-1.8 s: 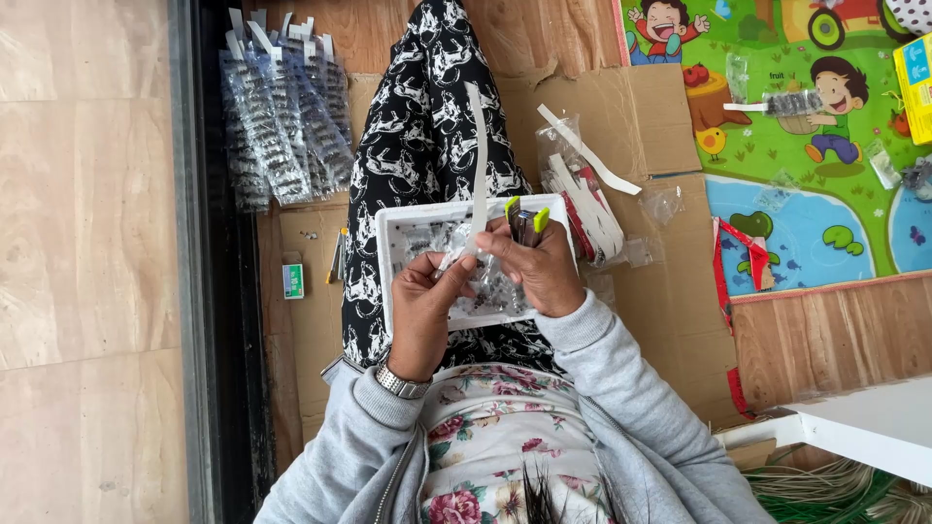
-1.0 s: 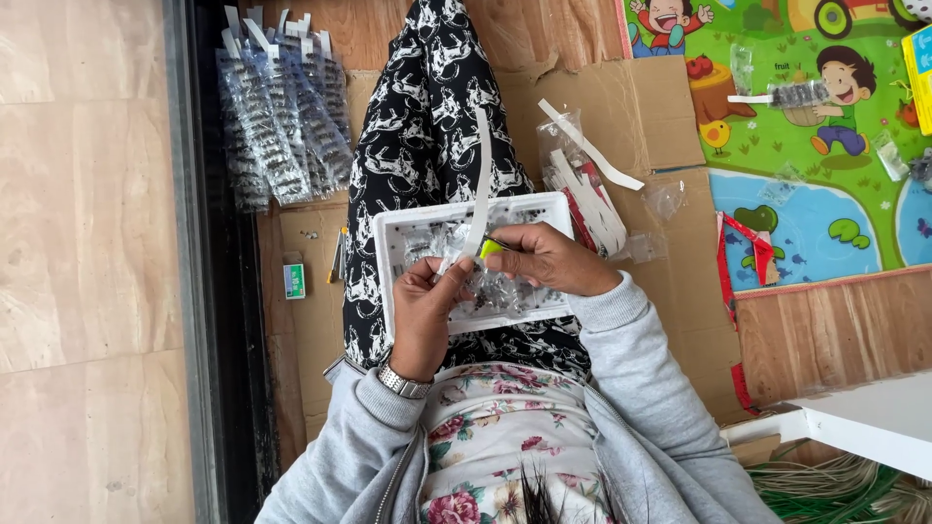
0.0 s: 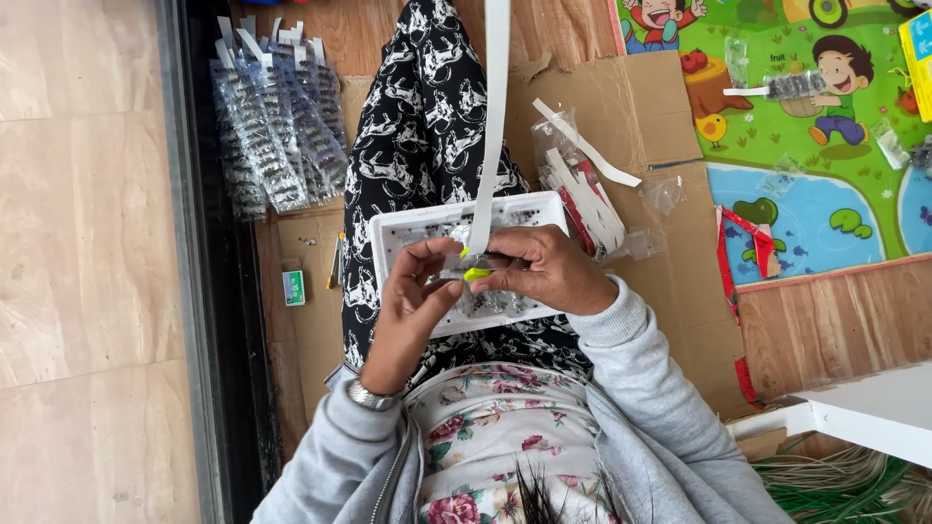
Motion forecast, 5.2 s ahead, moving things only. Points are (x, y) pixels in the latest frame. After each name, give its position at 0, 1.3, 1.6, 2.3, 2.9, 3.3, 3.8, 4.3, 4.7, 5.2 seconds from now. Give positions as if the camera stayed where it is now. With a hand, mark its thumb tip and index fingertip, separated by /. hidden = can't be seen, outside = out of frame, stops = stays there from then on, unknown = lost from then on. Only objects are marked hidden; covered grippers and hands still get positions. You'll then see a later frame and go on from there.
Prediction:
lime green stapler: (486, 263) (466, 286) (481, 265) (508, 235) (533, 212) (507, 245) (517, 213) (529, 210) (542, 216) (503, 226)
long white paper strip: (495, 116) (401, 124) (400, 171) (450, 160) (447, 204) (423, 160) (445, 157) (478, 202) (438, 175) (432, 155)
small clear packet of dark bits: (459, 250) (421, 252) hidden hidden hidden hidden hidden hidden hidden hidden
small clear packet of dark bits: hidden hidden (462, 241) (470, 243) (478, 242) (463, 242) (471, 242) (473, 240) (487, 237) (469, 261)
left hand: (462, 287)/(450, 246) (412, 246)/(401, 226) (412, 251)/(412, 243) (455, 262)/(460, 261) (437, 244)/(456, 243) (437, 234)/(444, 241) (454, 249)/(459, 250) (469, 260)/(472, 261) (423, 242)/(472, 225) (451, 262)/(454, 211)
right hand: (477, 278)/(474, 267) (495, 273)/(447, 255) (488, 271)/(479, 269) (486, 260)/(487, 253) (500, 240)/(498, 234) (486, 280)/(499, 265) (490, 240)/(497, 234) (497, 233)/(504, 229) (502, 245)/(506, 242) (477, 251)/(491, 252)

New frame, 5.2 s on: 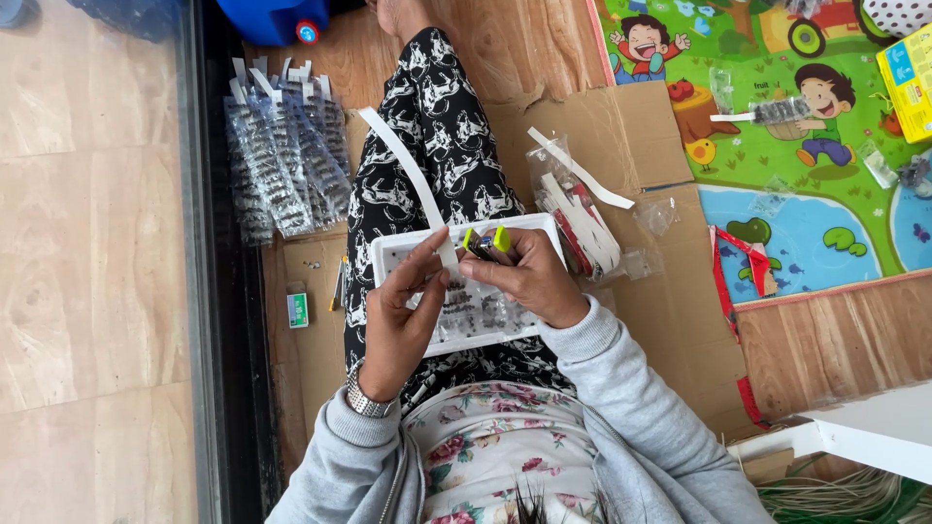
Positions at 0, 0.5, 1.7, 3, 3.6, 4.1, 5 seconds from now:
lime green stapler: (488, 246) (489, 239) (494, 245) (488, 276) (486, 277) (465, 283) (471, 327)
long white paper strip: (418, 182) (445, 169) (456, 157) (460, 192) (460, 136) (388, 150) (355, 174)
small clear packet of dark bits: (456, 279) (449, 276) (450, 280) (448, 281) (447, 283) (417, 290) (356, 305)
left hand: (440, 282)/(440, 233) (467, 284)/(437, 236) (455, 269)/(458, 277) (464, 285)/(460, 288) (462, 295)/(450, 261) (454, 301)/(437, 285) (349, 281)/(354, 283)
right hand: (463, 270)/(477, 270) (464, 259)/(479, 265) (463, 263)/(467, 257) (470, 309)/(465, 278) (463, 307)/(476, 285) (446, 306)/(445, 283) (473, 305)/(469, 314)

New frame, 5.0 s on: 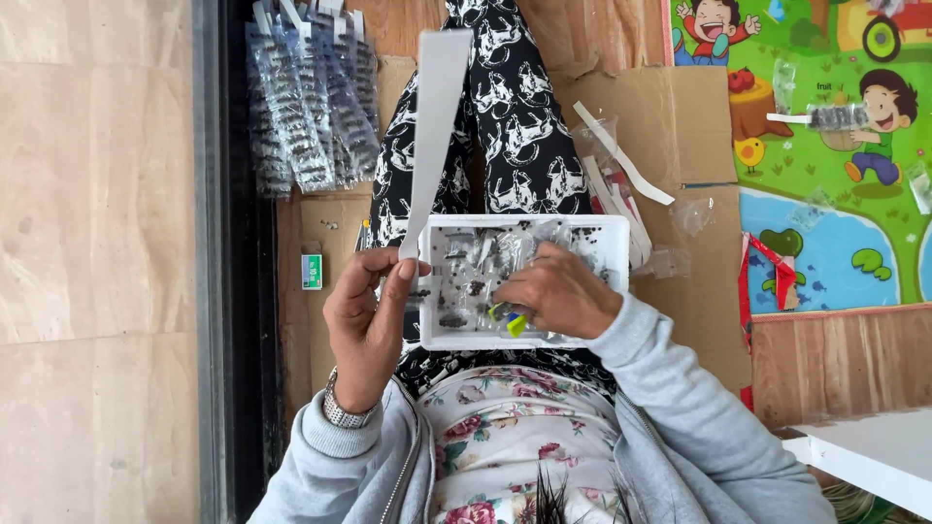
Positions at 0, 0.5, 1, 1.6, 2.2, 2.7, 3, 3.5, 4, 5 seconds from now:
lime green stapler: (511, 317) (477, 267) (456, 256) (534, 234) (564, 236) (574, 234) (569, 235) (546, 228) (533, 246) (556, 242)
long white paper strip: (433, 146) (408, 117) (393, 113) (382, 137) (440, 149) (444, 162) (427, 164) (434, 165) (434, 102) (521, 157)
left hand: (412, 265)/(415, 266) (410, 255)/(412, 249) (409, 256)/(406, 246) (419, 264)/(443, 256) (486, 263)/(483, 271) (485, 265)/(483, 270) (475, 263)/(487, 267) (488, 269)/(480, 264) (480, 263)/(508, 252) (512, 270)/(491, 271)
right hand: (515, 294)/(511, 304) (483, 260)/(454, 236) (457, 270)/(448, 245) (496, 258)/(501, 260) (519, 258)/(523, 263) (524, 253)/(526, 251) (522, 263)/(528, 262) (506, 253)/(514, 257) (492, 272)/(514, 270) (516, 258)/(529, 254)

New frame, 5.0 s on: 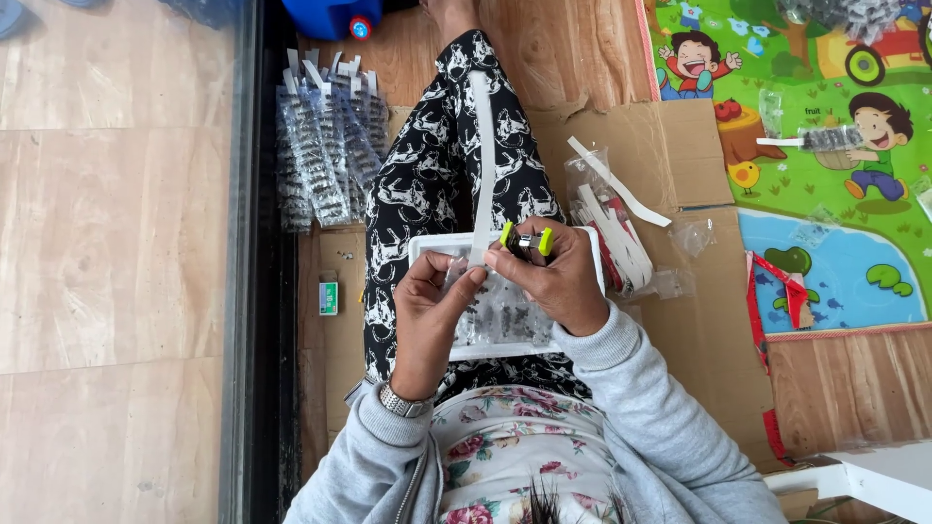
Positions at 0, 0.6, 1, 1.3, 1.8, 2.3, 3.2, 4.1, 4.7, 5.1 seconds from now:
lime green stapler: (526, 245) (527, 237) (516, 269) (504, 277) (505, 277) (471, 270) (489, 253) (520, 239) (531, 228) (515, 251)
long white paper strip: (488, 172) (486, 171) (493, 178) (520, 152) (551, 174) (476, 147) (352, 151) (444, 175) (439, 163) (382, 178)
small clear packet of dark bits: (467, 271) (468, 273) (471, 282) (468, 286) (468, 287) (439, 286) (382, 285) hidden hidden hidden
left hand: (486, 269)/(469, 272) (479, 276)/(470, 273) (488, 283)/(477, 279) (487, 286)/(477, 282) (494, 303)/(481, 261) (459, 271)/(450, 252) (360, 241)/(336, 213) (466, 273)/(470, 277) (469, 278)/(474, 281) (443, 263)/(443, 264)
right hand: (491, 260)/(503, 256) (515, 246)/(518, 263) (507, 290)/(492, 269) (485, 311)/(488, 282) (485, 302)/(493, 278) (460, 291)/(456, 274) (476, 270)/(472, 266) (486, 277)/(490, 263) (491, 260)/(496, 245) (479, 255)/(495, 255)

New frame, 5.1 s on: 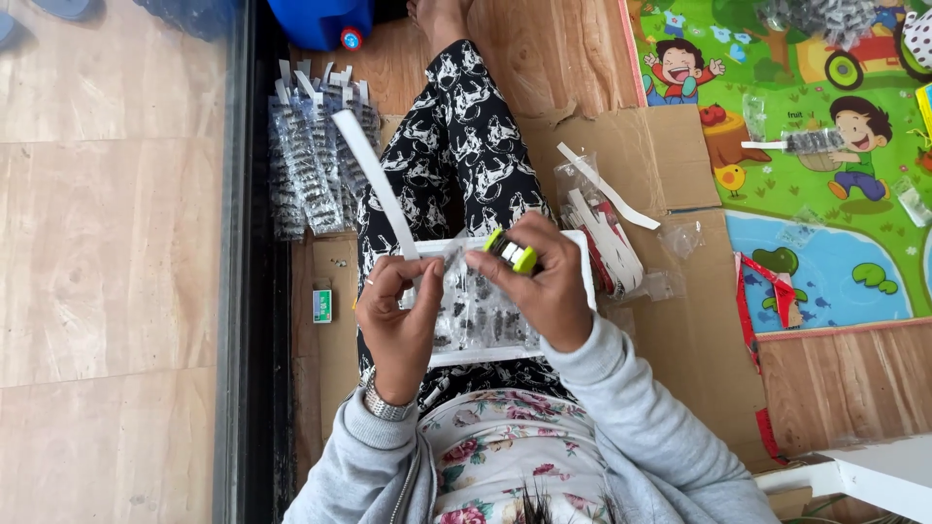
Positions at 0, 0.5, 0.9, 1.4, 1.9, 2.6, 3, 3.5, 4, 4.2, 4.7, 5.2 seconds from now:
lime green stapler: (510, 252) (500, 250) (521, 244) (518, 249) (505, 256) (522, 244) (525, 228) (505, 275) (494, 282) stops
long white paper strip: (379, 182) (429, 160) (415, 171) (421, 170) (441, 156) (466, 156) (466, 189) (472, 186) (509, 162) (486, 159) (488, 160) (479, 152)
small clear packet of dark bits: (457, 271) (469, 282) (476, 286) (468, 276) (469, 279) (470, 283) (466, 274) (466, 280) (460, 291) stops
left hand: (439, 264)/(439, 266) (464, 273)/(472, 276) (461, 280)/(470, 272) (452, 270)/(454, 273) (452, 272)/(483, 264) (480, 282)/(477, 278) (475, 282)/(469, 282) (480, 296)/(475, 293) (479, 299)/(470, 291) (478, 301)/(472, 293) (477, 300)/(471, 291) (470, 302)/(462, 266)
right hand: (474, 256)/(490, 256) (468, 260)/(482, 283) (490, 272)/(483, 265) (490, 274)/(490, 265) (470, 289)/(481, 283) (485, 266)/(496, 267) (504, 244)/(508, 244) (496, 301)/(484, 270) (481, 315)/(482, 288) stops

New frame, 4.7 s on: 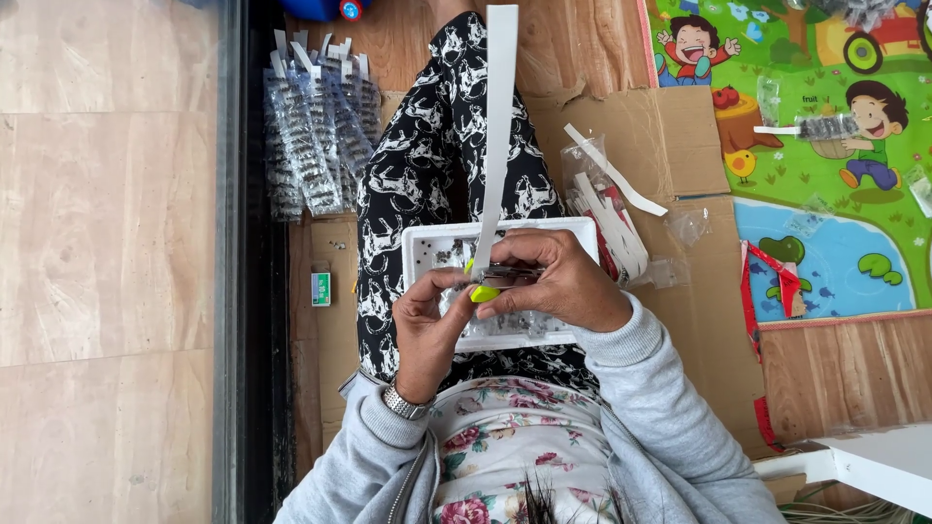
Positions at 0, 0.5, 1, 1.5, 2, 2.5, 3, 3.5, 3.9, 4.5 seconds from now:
lime green stapler: (498, 279) (501, 275) (463, 270) (465, 281) (469, 285) (468, 283) (465, 283) (503, 273) (515, 250) (529, 258)
long white paper strip: (497, 143) (489, 134) (463, 166) (311, 149) (351, 147) (368, 147) (381, 146) (428, 184) (413, 181) (418, 182)
small clear packet of dark bits: (462, 282) (462, 283) (412, 287) (355, 290) (362, 291) (370, 293) (377, 293) hidden hidden hidden
small clear packet of dark bits: hidden hidden hidden hidden hidden hidden hidden (474, 282) (468, 276) (487, 309)
left hand: (481, 290)/(475, 280) (475, 293)/(467, 255) (455, 283)/(451, 256) (332, 243)/(335, 242) (349, 246)/(345, 235) (360, 248)/(360, 236) (370, 252)/(364, 234) (445, 283)/(454, 272) (451, 278)/(453, 280) (433, 271)/(475, 260)
right hand: (480, 313)/(488, 283) (479, 308)/(492, 285) (443, 295)/(454, 284) (471, 289)/(456, 267) (467, 300)/(472, 286) (463, 304)/(482, 294) (467, 296)/(475, 296) (502, 312)/(493, 281) (490, 292)/(496, 254) (493, 305)/(501, 274)

